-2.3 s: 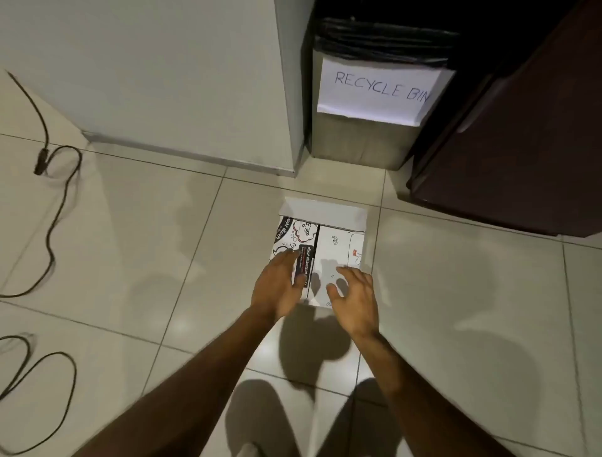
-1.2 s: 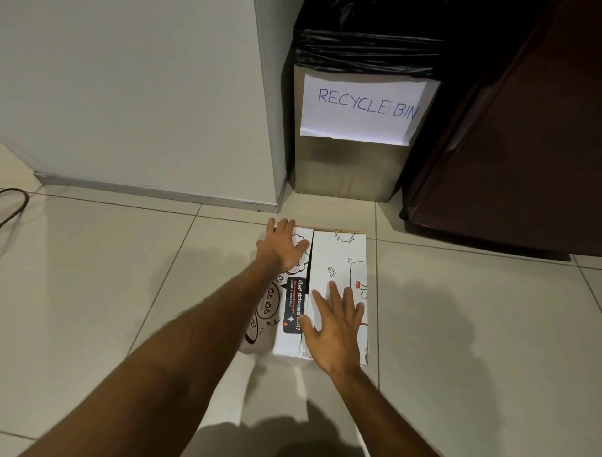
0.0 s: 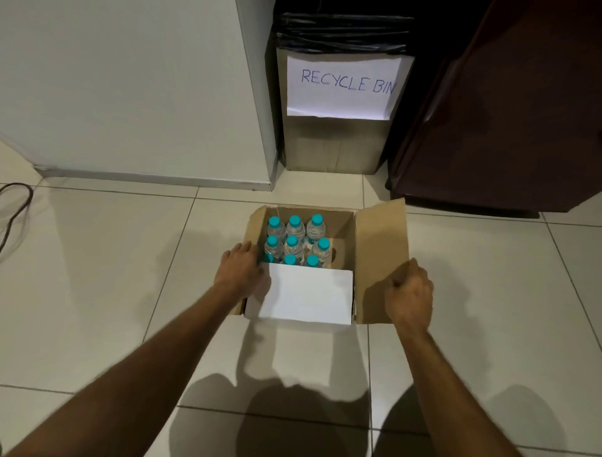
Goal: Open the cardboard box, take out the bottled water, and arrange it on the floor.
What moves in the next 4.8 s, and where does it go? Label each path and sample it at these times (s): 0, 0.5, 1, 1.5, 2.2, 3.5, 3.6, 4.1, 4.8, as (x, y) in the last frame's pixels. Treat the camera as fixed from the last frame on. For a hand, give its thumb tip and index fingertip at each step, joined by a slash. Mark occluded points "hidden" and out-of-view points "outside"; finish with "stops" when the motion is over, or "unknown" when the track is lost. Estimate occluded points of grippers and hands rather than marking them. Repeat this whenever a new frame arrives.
cardboard box: (310, 266) (302, 269) (299, 271) (299, 273) (302, 318) (305, 327) stops
water bottle with teal cap: hidden hidden (338, 294) (338, 294) (338, 294) (386, 298) (401, 288) (404, 279) (415, 282)
water bottle with teal cap: hidden hidden (316, 291) (316, 291) (316, 291) (321, 346) (319, 346) (324, 343) (339, 321)
left hand: (264, 264)/(261, 254) (260, 256)/(245, 246) (250, 248)/(253, 245) (275, 322)/(278, 317) (278, 381)/(276, 385) (320, 342)/(324, 325) (317, 343)/(324, 326) (322, 337)/(327, 321) (337, 305)/(347, 289)
right hand: (390, 281)/(407, 264) (350, 277)/(366, 266) (353, 278)/(341, 300) (321, 329)/(318, 318) (322, 392)/(322, 386) (403, 282)/(409, 271) (415, 272)/(420, 260) (408, 269)/(412, 258) (371, 281)/(368, 268)

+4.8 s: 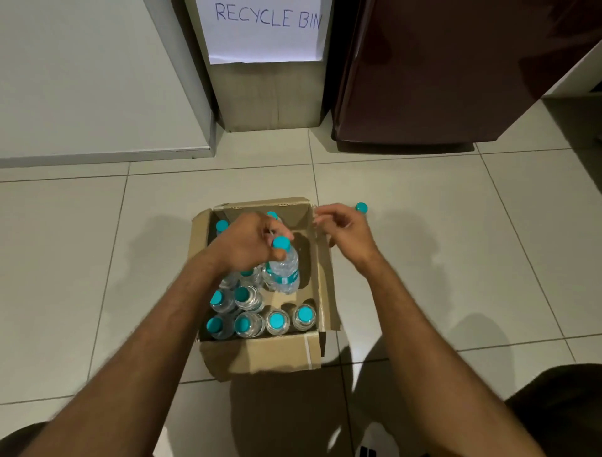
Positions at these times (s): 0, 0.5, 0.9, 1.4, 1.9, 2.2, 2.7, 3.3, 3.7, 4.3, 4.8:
water bottle with teal cap: (284, 267) (310, 246) (359, 223) (353, 242) (351, 242) (350, 242) (352, 237) stops
water bottle with teal cap: (273, 273) (273, 273) (273, 273) (274, 275) (274, 277) (272, 279) (289, 247) (334, 241) (360, 266) (357, 263) (352, 262)
left hand: (285, 254)/(292, 237) (301, 230)/(295, 207) (274, 258)/(280, 248) (274, 275)/(282, 259) (275, 278)/(282, 258) (278, 280)/(284, 265) (302, 238)/(296, 210) (287, 224)/(288, 213) (275, 252)/(282, 238) (277, 258)/(281, 246) (287, 259)/(282, 231)
right hand: (317, 226)/(312, 214) (306, 232)/(308, 212) (375, 210)/(376, 196) (357, 230)/(371, 224) (348, 229)/(367, 222) (357, 212)/(368, 214) (301, 249)/(301, 224) (344, 220)/(347, 208) (361, 248)/(380, 242) (354, 256)/(372, 253) (343, 246)/(351, 236)

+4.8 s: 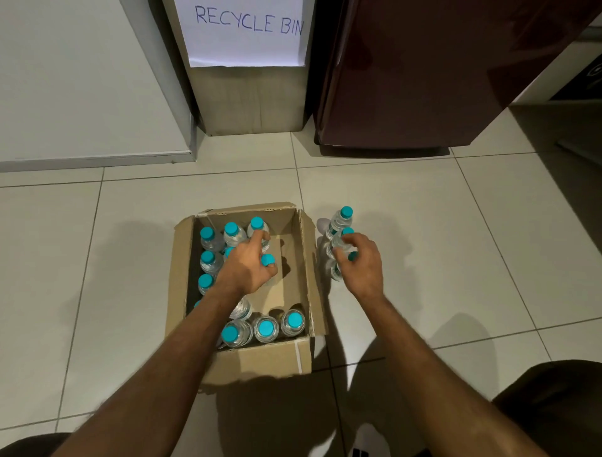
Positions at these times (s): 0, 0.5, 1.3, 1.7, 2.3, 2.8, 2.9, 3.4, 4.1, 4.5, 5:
water bottle with teal cap: (266, 267) (296, 257) (357, 294) (355, 291) (359, 295) (359, 295) (359, 295) (359, 295) (359, 295) (352, 290) (347, 287)
water bottle with teal cap: (238, 284) (238, 284) (240, 283) (241, 282) (252, 275) (289, 261) (299, 263) (358, 276) (353, 310) stops
water bottle with teal cap: (293, 322) (293, 322) (293, 322) (293, 322) (293, 322) (293, 322) (293, 322) (293, 322) (294, 324) (293, 324) (288, 310)
left hand: (274, 265)/(269, 236) (302, 244)/(298, 213) (245, 282)/(251, 263) (236, 280)/(248, 265) (253, 269)/(260, 253) (288, 249)/(292, 222) (297, 249)/(300, 222) (303, 288)/(308, 276) (294, 325)/(303, 313) (295, 327)/(303, 314) (292, 318)/(295, 302)
right hand: (331, 249)/(338, 240) (293, 250)/(297, 231) (353, 274)/(373, 278) (348, 275)/(368, 281) (353, 253)/(358, 260) (284, 266)/(290, 234) (282, 265)/(291, 231) (357, 264)/(366, 250) (352, 310)/(369, 289) (349, 280)/(364, 268) (349, 275)/(359, 267)

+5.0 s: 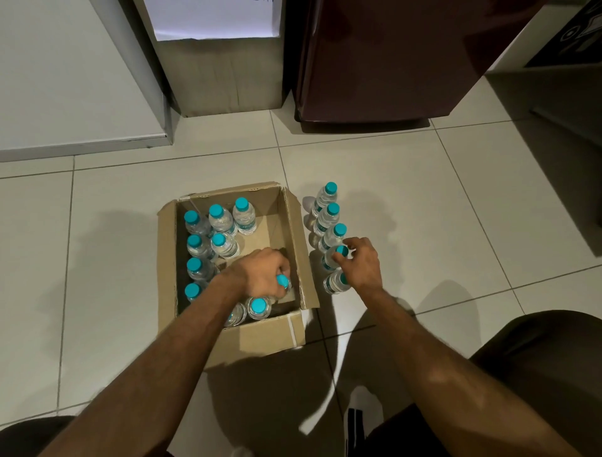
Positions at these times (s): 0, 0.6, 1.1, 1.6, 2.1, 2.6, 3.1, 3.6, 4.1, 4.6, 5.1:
water bottle with teal cap: (279, 286) (275, 243) (306, 211) (361, 183) (349, 195) stops
water bottle with teal cap: (259, 308) (259, 308) (259, 308) (259, 308) (259, 308) (259, 308) (257, 306) (262, 303) (329, 220) (364, 213) (352, 219)
water bottle with teal cap: (225, 286) (225, 286) (225, 286) (225, 286) (225, 286) (225, 286) (231, 287) (232, 284) (252, 271) stops
left hand: (283, 293)/(286, 278) (266, 218)/(273, 213) (278, 216)/(279, 196) (262, 223)/(263, 209) (249, 234)/(250, 216) (246, 261)/(253, 250) (223, 286)/(229, 274) (231, 284)/(240, 273) (251, 273)/(255, 259) stops
right hand: (336, 249)/(346, 240) (275, 233)/(276, 211) (308, 200)/(316, 182) (363, 176)/(370, 166) (352, 190)/(355, 183) (355, 190)/(357, 179) (250, 308)/(249, 289) (260, 305)/(259, 286) (341, 216)/(351, 191) (370, 205)/(374, 195) (351, 210)/(359, 206)

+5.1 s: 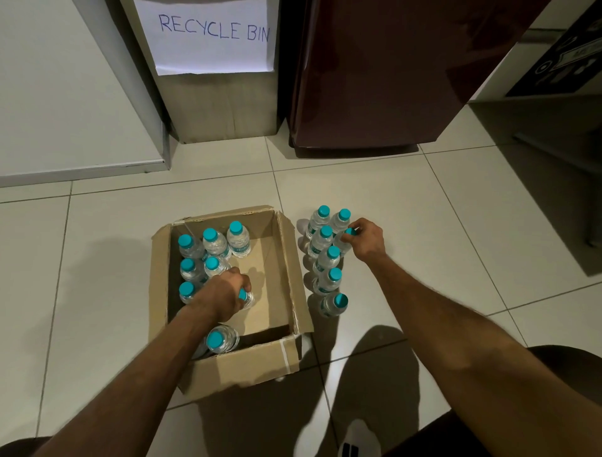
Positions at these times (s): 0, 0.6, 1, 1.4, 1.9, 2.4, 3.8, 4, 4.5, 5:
water bottle with teal cap: (244, 298) (249, 280) (261, 275) (326, 247) (372, 253) (353, 260) (351, 265) stops
water bottle with teal cap: (215, 266) (215, 266) (215, 266) (215, 266) (222, 273) (224, 271) (311, 278) (335, 297) (340, 337) (335, 331)
left hand: (244, 298)/(250, 284) (248, 271)/(252, 249) (257, 256)/(260, 226) (234, 248)/(235, 235) (229, 265)/(229, 246) (217, 275)/(222, 259) (282, 249)/(283, 240) (266, 261)/(270, 256) (262, 266)/(267, 261) (248, 268)/(251, 265)
right hand: (344, 232)/(351, 229) (284, 253)/(282, 247) (255, 268)/(259, 241) (328, 240)/(340, 224) (371, 248)/(383, 236) (352, 259)/(360, 250) (302, 272)/(313, 245) (329, 288)/(340, 263) (337, 332)/(353, 314) (330, 330)/(355, 300)

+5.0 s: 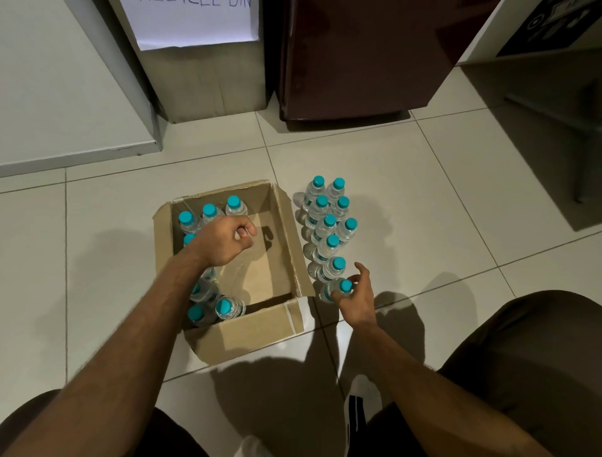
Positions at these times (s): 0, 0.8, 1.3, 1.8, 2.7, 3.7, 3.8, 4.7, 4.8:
water bottle with teal cap: (190, 241) (201, 248) (246, 234) (295, 233) (353, 247) hidden hidden (351, 249) (351, 249)
water bottle with teal cap: (229, 308) (229, 308) (229, 308) (229, 308) (229, 308) (229, 308) (230, 299) (280, 250) (299, 245)
left hand: (249, 238)/(252, 234) (199, 249)/(198, 233) (239, 226)/(245, 213) (268, 217)/(272, 194) (250, 234)/(253, 217) (229, 304)/(235, 294) (229, 295)/(235, 286) (269, 237)/(269, 220) (268, 238)/(270, 223)
right hand: (331, 292)/(353, 264) (328, 249)/(348, 225) (273, 242)/(278, 215) (289, 221)/(297, 202) (355, 242)/(361, 235) (337, 227)/(341, 209) (326, 229)/(327, 214) (271, 250)/(283, 224) (289, 241)/(302, 216)

